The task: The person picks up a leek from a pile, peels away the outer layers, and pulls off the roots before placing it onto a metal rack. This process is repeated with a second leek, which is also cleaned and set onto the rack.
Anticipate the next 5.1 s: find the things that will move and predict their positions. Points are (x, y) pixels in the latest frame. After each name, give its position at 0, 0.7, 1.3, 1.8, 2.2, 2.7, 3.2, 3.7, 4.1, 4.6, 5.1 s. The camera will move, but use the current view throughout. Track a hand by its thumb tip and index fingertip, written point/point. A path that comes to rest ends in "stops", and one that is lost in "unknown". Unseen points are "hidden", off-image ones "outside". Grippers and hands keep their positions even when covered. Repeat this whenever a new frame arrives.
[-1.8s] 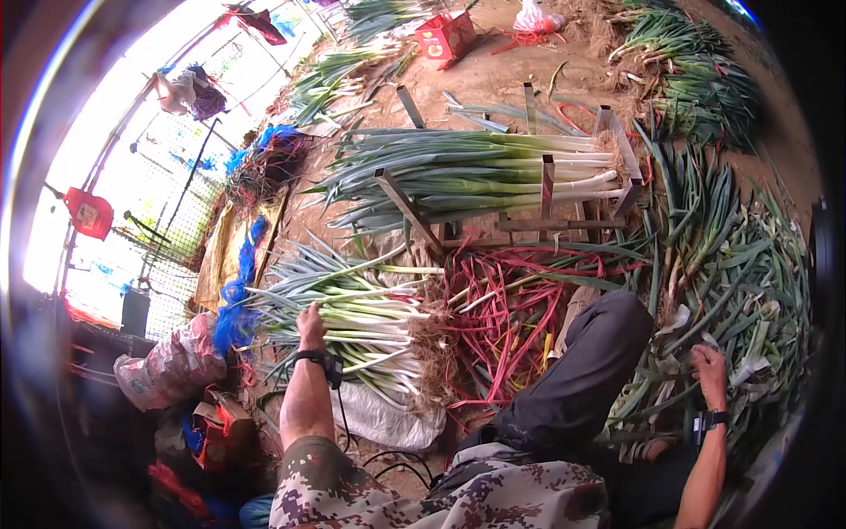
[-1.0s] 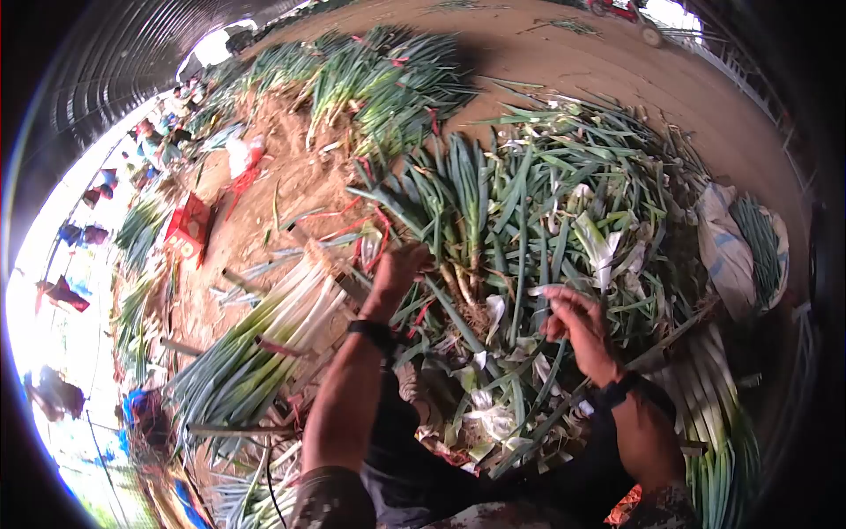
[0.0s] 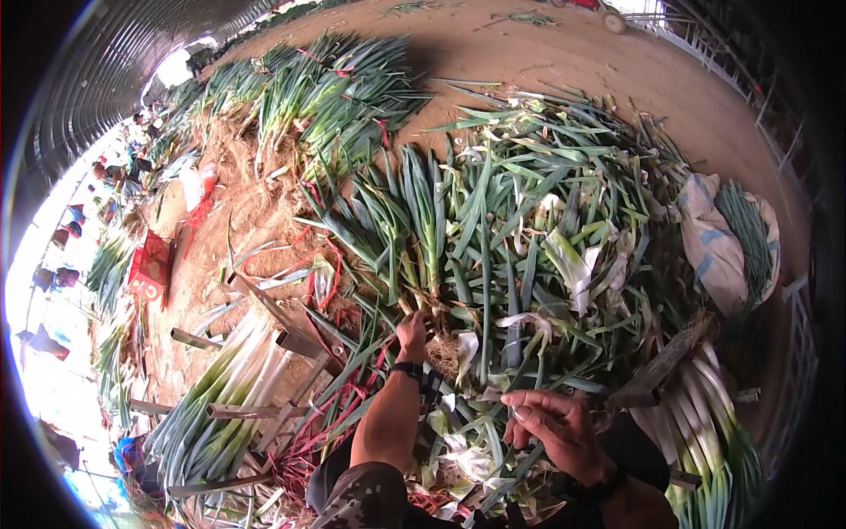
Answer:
long leek with green leaves: (394, 267) (404, 239) (422, 225) (424, 293) (448, 294) (449, 265) (428, 285) (399, 294) (375, 339) (298, 337) (295, 333)
green outer leek leaves: hidden hidden hidden hidden hidden hidden hidden (505, 356) (468, 415) (587, 429) (633, 338)
left hand: (422, 309)/(428, 311) (430, 279)/(442, 281) (419, 331)/(444, 294) (337, 480)/(354, 428) (489, 517)/(491, 473) (481, 442)/(478, 425) (446, 351)/(437, 329) (401, 340)/(404, 329) (305, 317)/(326, 315) (229, 333)/(245, 331) (201, 355)/(220, 345)
right hand: (521, 411)/(506, 400) (498, 410)/(484, 398) (518, 402)/(501, 392) (509, 402)/(493, 394) (512, 353)/(488, 350) (505, 373)/(497, 360) (464, 399)/(470, 368) (508, 350)/(497, 338) (488, 396)/(471, 417) (607, 411)/(601, 426) (625, 351)/(628, 337)

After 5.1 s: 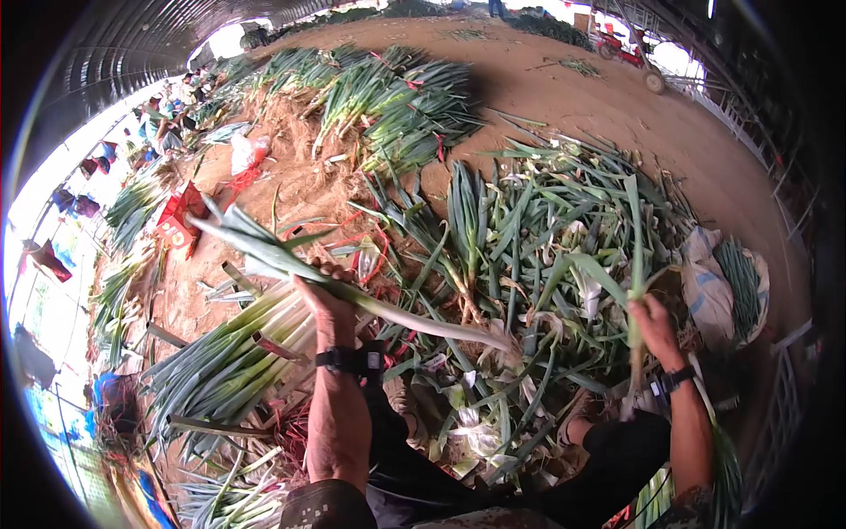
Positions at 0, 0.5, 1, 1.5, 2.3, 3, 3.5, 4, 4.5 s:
long leek with green leaves: (346, 291) (378, 280) (361, 292) (358, 293) (378, 290) (370, 294) (371, 292) (423, 267) (454, 270)
left hand: (292, 268)/(316, 263) (339, 248)/(373, 253) (325, 250)/(358, 254) (323, 250)/(351, 250) (336, 248)/(370, 242) (334, 249)/(363, 245) (337, 249)/(365, 243) (406, 242)/(415, 235) (453, 260)/(460, 266)
right hand: (630, 306)/(631, 305) (466, 343)/(466, 333) (517, 326)/(509, 332) (549, 335)/(549, 318) (498, 325)/(492, 328) (484, 366)/(484, 356) (501, 328)/(499, 328) (476, 330)/(473, 318) (463, 321)/(467, 313)

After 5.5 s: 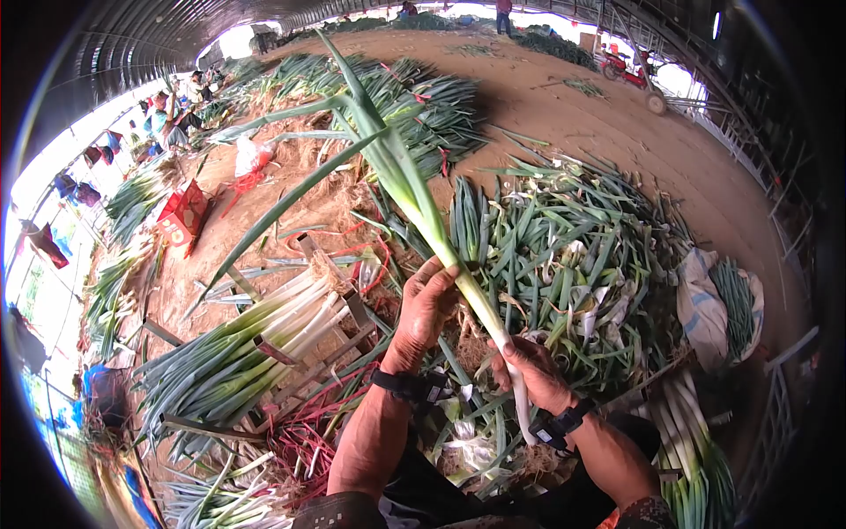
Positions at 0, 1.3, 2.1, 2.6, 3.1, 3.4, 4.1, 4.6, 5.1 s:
long leek with green leaves: (443, 251) (436, 249) (403, 268) (354, 288) (395, 270) (416, 265) (397, 269) (386, 268) (383, 273)
white outer leek sheath: hidden hidden (507, 334) (612, 321) hidden hidden hidden hidden hidden
left hand: (447, 266)/(461, 260) (498, 333)/(501, 320) (378, 253)/(400, 242) (317, 268)/(333, 253) (364, 253)/(385, 239) (393, 252)/(415, 243) (374, 253)/(391, 251) (358, 255)/(372, 243) (350, 258)/(367, 249)
right hand: (508, 347)/(491, 349) (513, 344)/(487, 350) (535, 328)/(523, 327) (667, 289)/(662, 291) (517, 345)/(515, 330) (474, 345)/(481, 333) (482, 368)/(490, 361) (488, 366)/(489, 354) (489, 353)/(489, 345)

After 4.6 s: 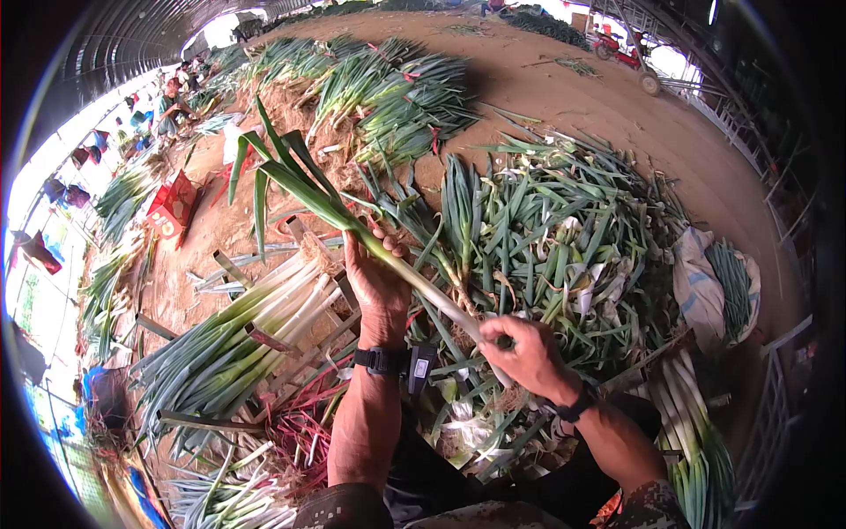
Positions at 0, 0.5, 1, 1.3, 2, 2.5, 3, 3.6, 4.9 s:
long leek with green leaves: (377, 246) (373, 251) (374, 253) (375, 253) (371, 261) (361, 264) (367, 254) (358, 263) (348, 263)
left hand: (347, 233)/(361, 220) (339, 237)/(356, 227) (344, 235)/(363, 223) (345, 236)/(365, 223) (340, 232)/(368, 210) (325, 235)/(351, 209) (326, 238)/(345, 224) (310, 244)/(330, 240) (311, 239)/(335, 214)
right hand: (485, 345)/(486, 333) (486, 332)/(486, 324) (485, 334)/(481, 328) (488, 332)/(489, 324) (529, 312)/(515, 318) (509, 354)/(511, 340) (498, 356)/(506, 350) (518, 369)/(521, 358) (521, 346)/(518, 356)

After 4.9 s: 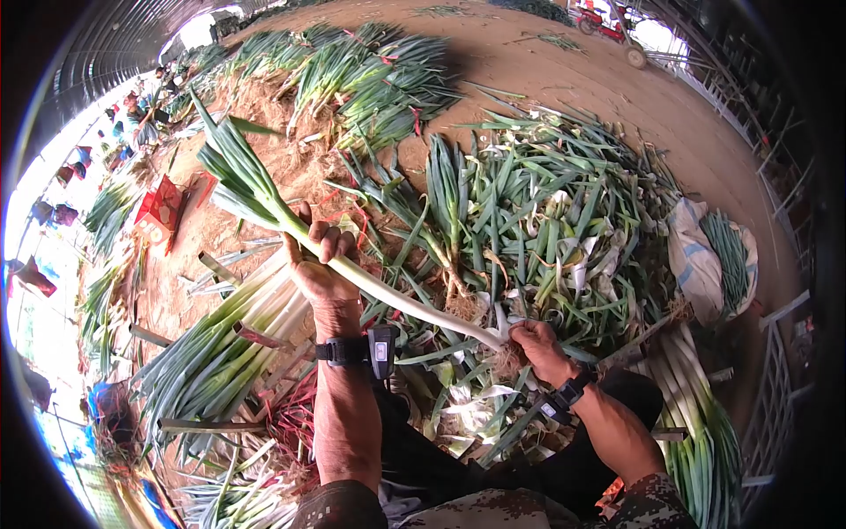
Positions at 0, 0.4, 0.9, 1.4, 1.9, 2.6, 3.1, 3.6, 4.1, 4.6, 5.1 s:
long leek with green leaves: (324, 254) (310, 256) (336, 242) (389, 228) (416, 232) (408, 241) (415, 246) (122, 300) (201, 316) (220, 321) (219, 313)
left hand: (284, 232)/(306, 204) (275, 229)/(296, 197) (296, 222)/(325, 201) (378, 219)/(378, 222) (401, 221)/(416, 232) (388, 233)/(408, 237) (387, 245)/(394, 244) (114, 312)/(96, 305) (179, 313)/(186, 315) (201, 311)/(210, 321) (228, 299)/(220, 294)
right hand: (512, 328)/(510, 338) (517, 329)/(499, 343) (540, 353)/(547, 348) (494, 354)/(477, 327) (496, 381)/(490, 374) (505, 381)/(502, 377) (505, 394)/(507, 385) (491, 402)/(489, 400) (494, 401)/(493, 399) (492, 394)/(492, 394) (488, 389)/(489, 389)

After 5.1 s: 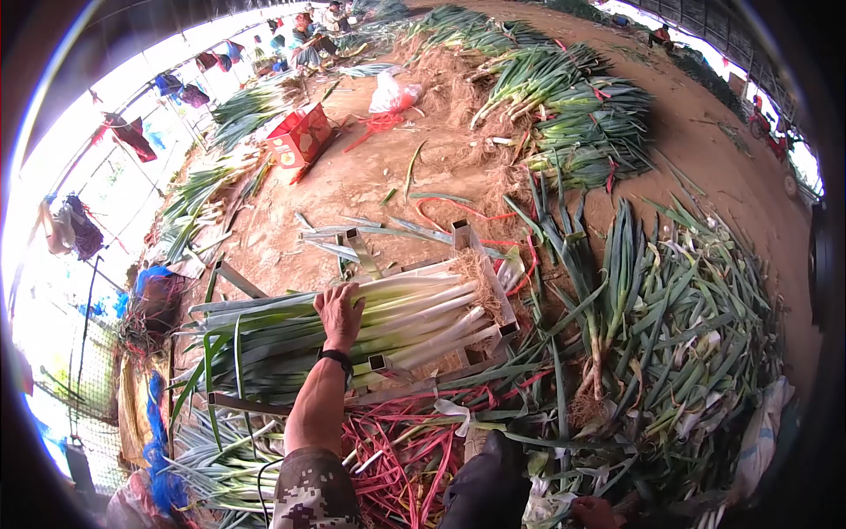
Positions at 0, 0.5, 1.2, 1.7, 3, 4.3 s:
leek with broad green leaves: (609, 311) (609, 311) (609, 311) (609, 311) (648, 319) (695, 394)
left hand: (363, 299)/(357, 289) (378, 303)/(374, 299) (343, 317)/(332, 305) (470, 265)/(475, 259) (662, 399)/(669, 374) (722, 481)/(715, 459)
right hand: (575, 506)/(573, 503) (570, 505)/(568, 505) (564, 504)/(562, 503) (598, 486)/(598, 475) (644, 513)/(636, 502) (711, 493)/(694, 494)

